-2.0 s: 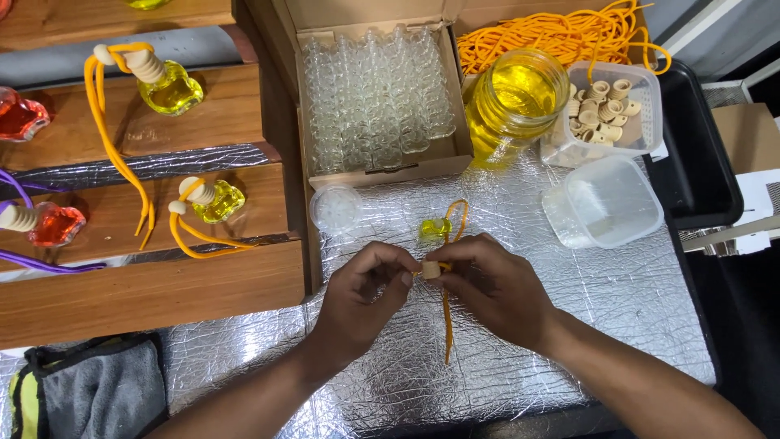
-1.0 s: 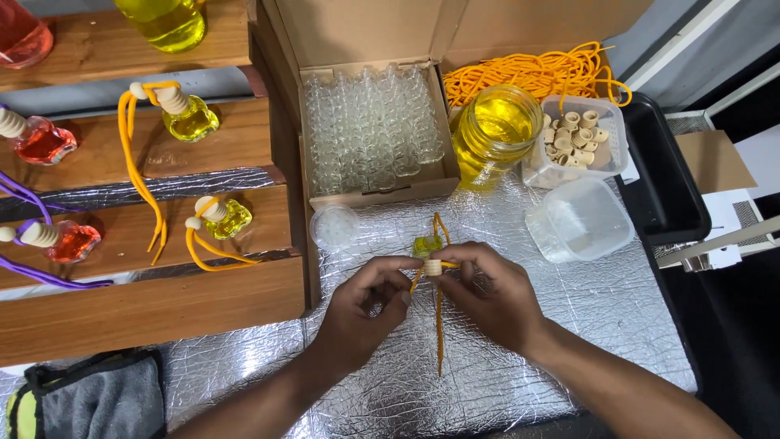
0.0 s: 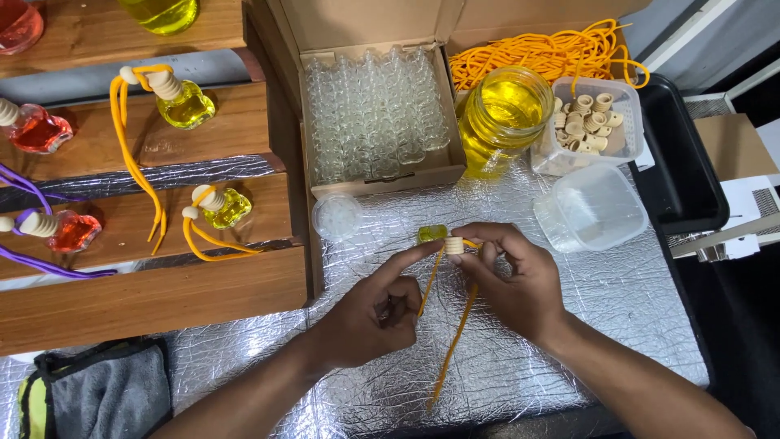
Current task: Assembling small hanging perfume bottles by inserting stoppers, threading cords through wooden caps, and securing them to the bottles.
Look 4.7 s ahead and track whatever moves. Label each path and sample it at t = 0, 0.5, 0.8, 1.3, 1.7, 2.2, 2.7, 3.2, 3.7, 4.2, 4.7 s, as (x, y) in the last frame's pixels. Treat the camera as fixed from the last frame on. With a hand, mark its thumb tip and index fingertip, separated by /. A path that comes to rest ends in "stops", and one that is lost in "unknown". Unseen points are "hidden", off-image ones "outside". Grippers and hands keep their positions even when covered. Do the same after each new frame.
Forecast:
wooden bottle cap: (453, 246) (456, 245) (429, 275) (428, 275) (426, 272) (437, 261) (441, 258) (441, 259) (423, 299) (427, 291) (452, 259)
orange cord: (472, 293) (462, 293) (449, 311) (449, 314) (450, 311) (454, 297) (464, 293) (464, 292) (457, 328) (452, 319) (444, 302)
left hand: (417, 331)/(440, 246) (413, 318)/(440, 277) (403, 279)/(409, 268) (415, 285)/(417, 274) (414, 281)/(419, 268) (411, 289)/(424, 256) (405, 302)/(426, 254) (405, 304)/(427, 252) (405, 278)/(418, 284) (420, 292)/(414, 295) (436, 323)/(429, 317)
right hand: (456, 262)/(461, 234) (457, 263)/(463, 237) (429, 290)/(431, 267) (428, 296)/(430, 270) (432, 282)/(427, 265) (440, 273)/(439, 255) (446, 258)/(445, 244) (443, 258)/(443, 244) (429, 304)/(426, 290) (434, 299)/(423, 276) (457, 262)/(450, 244)

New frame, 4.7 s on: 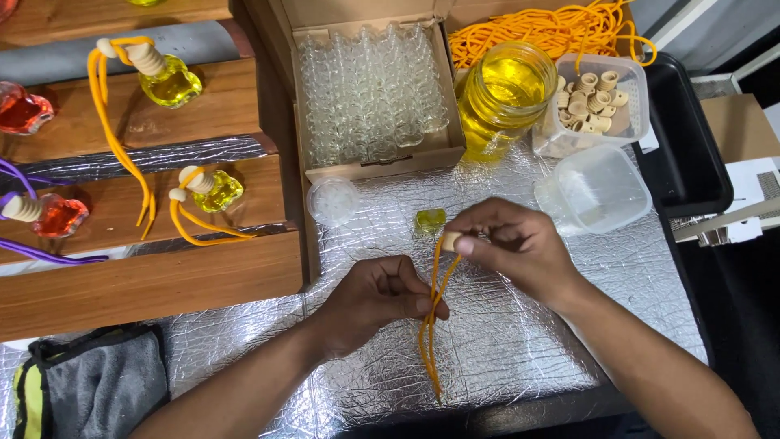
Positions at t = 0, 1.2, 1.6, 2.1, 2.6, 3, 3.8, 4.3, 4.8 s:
wooden bottle cap: (451, 241) (447, 227) (438, 243) (429, 255) (430, 252) (430, 260) (431, 289) (441, 253) (456, 217)
orange cord: (442, 285) (467, 283) (459, 290) (460, 297) (457, 295) (456, 298) (434, 328) (431, 297) (448, 286)
left hand: (434, 306)/(427, 300) (449, 344)/(445, 334) (400, 266)/(398, 253) (414, 270)/(418, 247) (409, 274)/(419, 247) (400, 268)/(410, 252) (431, 299)/(407, 287) (438, 310)/(418, 298) (445, 329)/(427, 319)
right hand: (456, 244)/(449, 226) (451, 234)/(450, 218) (442, 246)/(437, 229) (435, 257)/(429, 241) (438, 253)/(431, 239) (436, 262)/(428, 248) (440, 290)/(429, 278) (446, 254)/(442, 240) (461, 214)/(461, 201)

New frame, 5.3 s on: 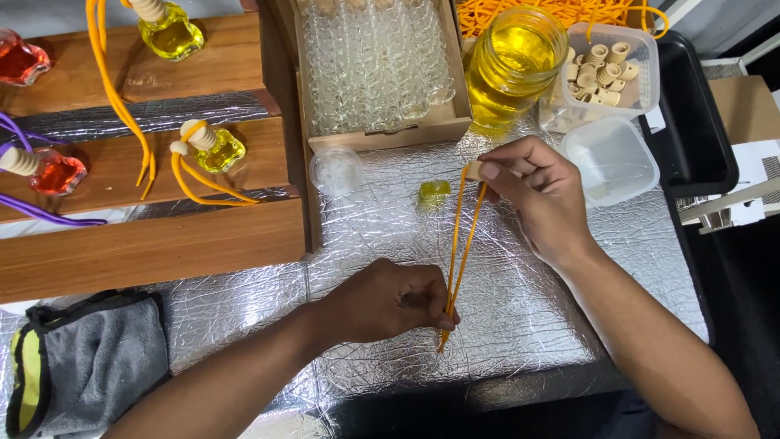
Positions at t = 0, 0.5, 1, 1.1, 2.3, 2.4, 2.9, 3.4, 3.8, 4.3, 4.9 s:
wooden bottle cap: (474, 171) (471, 173) (466, 179) (465, 182) (437, 219) (437, 219) (438, 219) (427, 264) (429, 263) (430, 264) (434, 255)
orange cord: (463, 250) (466, 250) (467, 250) (467, 252) (469, 266) (469, 267) (468, 266) (457, 292) (470, 292) (472, 293) (442, 291)
left hand: (450, 325)/(437, 317) (447, 320)/(440, 311) (450, 335)/(439, 327) (453, 325)/(441, 311) (419, 237)/(429, 211) (419, 239)/(427, 211) (418, 240)/(427, 208) (409, 240)/(422, 231) (424, 254)/(416, 247) (433, 260)/(446, 227) (428, 254)/(427, 253)
right hand: (484, 170)/(484, 158) (481, 172)/(477, 159) (476, 181)/(474, 169) (475, 183)/(472, 171) (446, 220)/(442, 204) (446, 220)/(442, 204) (447, 217)/(444, 204) (431, 263)/(427, 248) (434, 264)/(427, 249) (433, 268)/(426, 255) (440, 257)/(431, 245)

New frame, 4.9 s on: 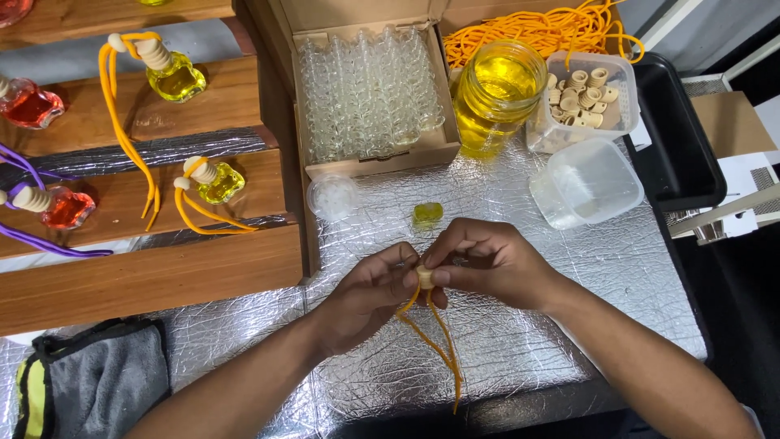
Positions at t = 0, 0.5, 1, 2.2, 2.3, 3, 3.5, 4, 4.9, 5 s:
wooden bottle cap: (425, 277) (438, 247) (454, 208) (457, 204) (454, 208) (451, 224) (452, 222) (456, 211) (477, 179) (481, 173)
orange cord: (434, 312) (432, 308) (454, 277) (460, 272) (458, 273) (458, 287) (458, 286) (462, 273) (474, 257) (480, 251)
small yellow perfume bottle: (427, 213) (427, 213) (427, 213) (427, 213) (427, 213) (427, 213) (427, 213) (427, 213) (403, 216) (383, 217)
left hand: (419, 276)/(419, 275) (436, 296)/(425, 288) (451, 334)/(437, 323) (452, 370)/(454, 374) (451, 380)/(454, 377) (452, 401)/(456, 398) (451, 402)/(459, 396) (429, 322)/(441, 312) (403, 253)/(416, 231) (389, 245)/(400, 231)
right hand: (431, 278)/(422, 267) (444, 248)/(442, 236) (464, 213)/(467, 202) (464, 208)/(466, 197) (463, 211)/(465, 200) (460, 228)/(447, 209) (461, 227)/(450, 205) (463, 216)/(454, 200) (476, 184)/(472, 166) (484, 178)/(482, 158)

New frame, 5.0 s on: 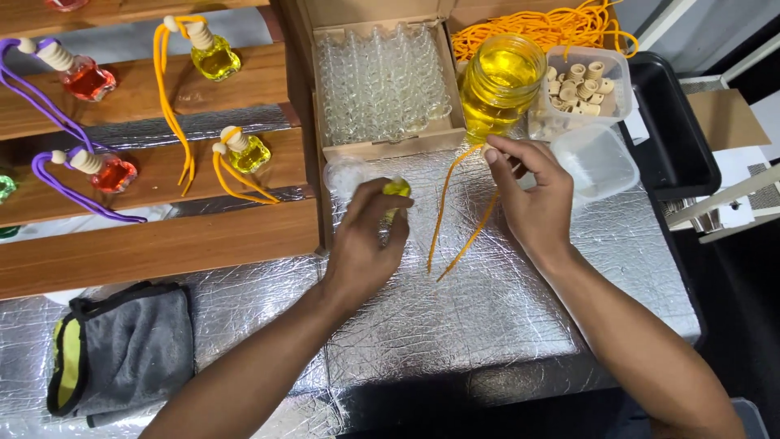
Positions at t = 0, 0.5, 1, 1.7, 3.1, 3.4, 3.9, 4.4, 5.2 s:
wooden bottle cap: (486, 150) (449, 181) (451, 177) (440, 184) (423, 168) (430, 173) (433, 165) (437, 163) (445, 167)
orange cord: (484, 222) (456, 241) (463, 231) (456, 235) (449, 216) (446, 225) (447, 215) (448, 208) (451, 207)
small yellow perfume bottle: (396, 190) (438, 205) (445, 208) (432, 198) (416, 185) (421, 190) (422, 174) (427, 181) (433, 181)
left hand: (401, 217)/(411, 204) (437, 227)/(446, 221) (446, 229)/(438, 226) (436, 214)/(431, 193) (419, 198)/(403, 168) (426, 201)/(409, 162) (416, 178)/(404, 163) (430, 196)/(413, 173) (428, 194)/(446, 192)
right hand: (489, 155)/(487, 136) (456, 185)/(448, 168) (454, 177)/(449, 160) (450, 192)/(443, 177) (430, 180)/(425, 164) (435, 184)/(430, 174) (437, 174)/(435, 157) (445, 171)/(441, 155) (454, 176)/(453, 163)

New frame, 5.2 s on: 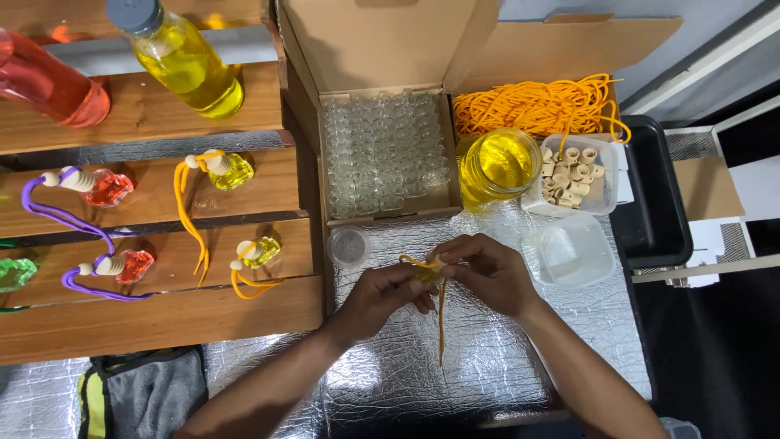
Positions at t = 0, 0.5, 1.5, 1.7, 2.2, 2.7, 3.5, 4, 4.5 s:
left hand: (421, 283)/(438, 276) (425, 288)/(430, 266) (415, 273)/(420, 263) (420, 280)/(420, 267) (413, 271)/(427, 259) (416, 276)/(424, 267) (431, 290)/(426, 264) (411, 268)/(431, 272) (428, 290)/(431, 267)
right hand: (446, 271)/(446, 260) (444, 272)/(446, 260) (439, 270)/(445, 256) (441, 267)/(446, 254) (436, 267)/(440, 254) (435, 267)/(438, 256) (432, 276)/(428, 258) stops

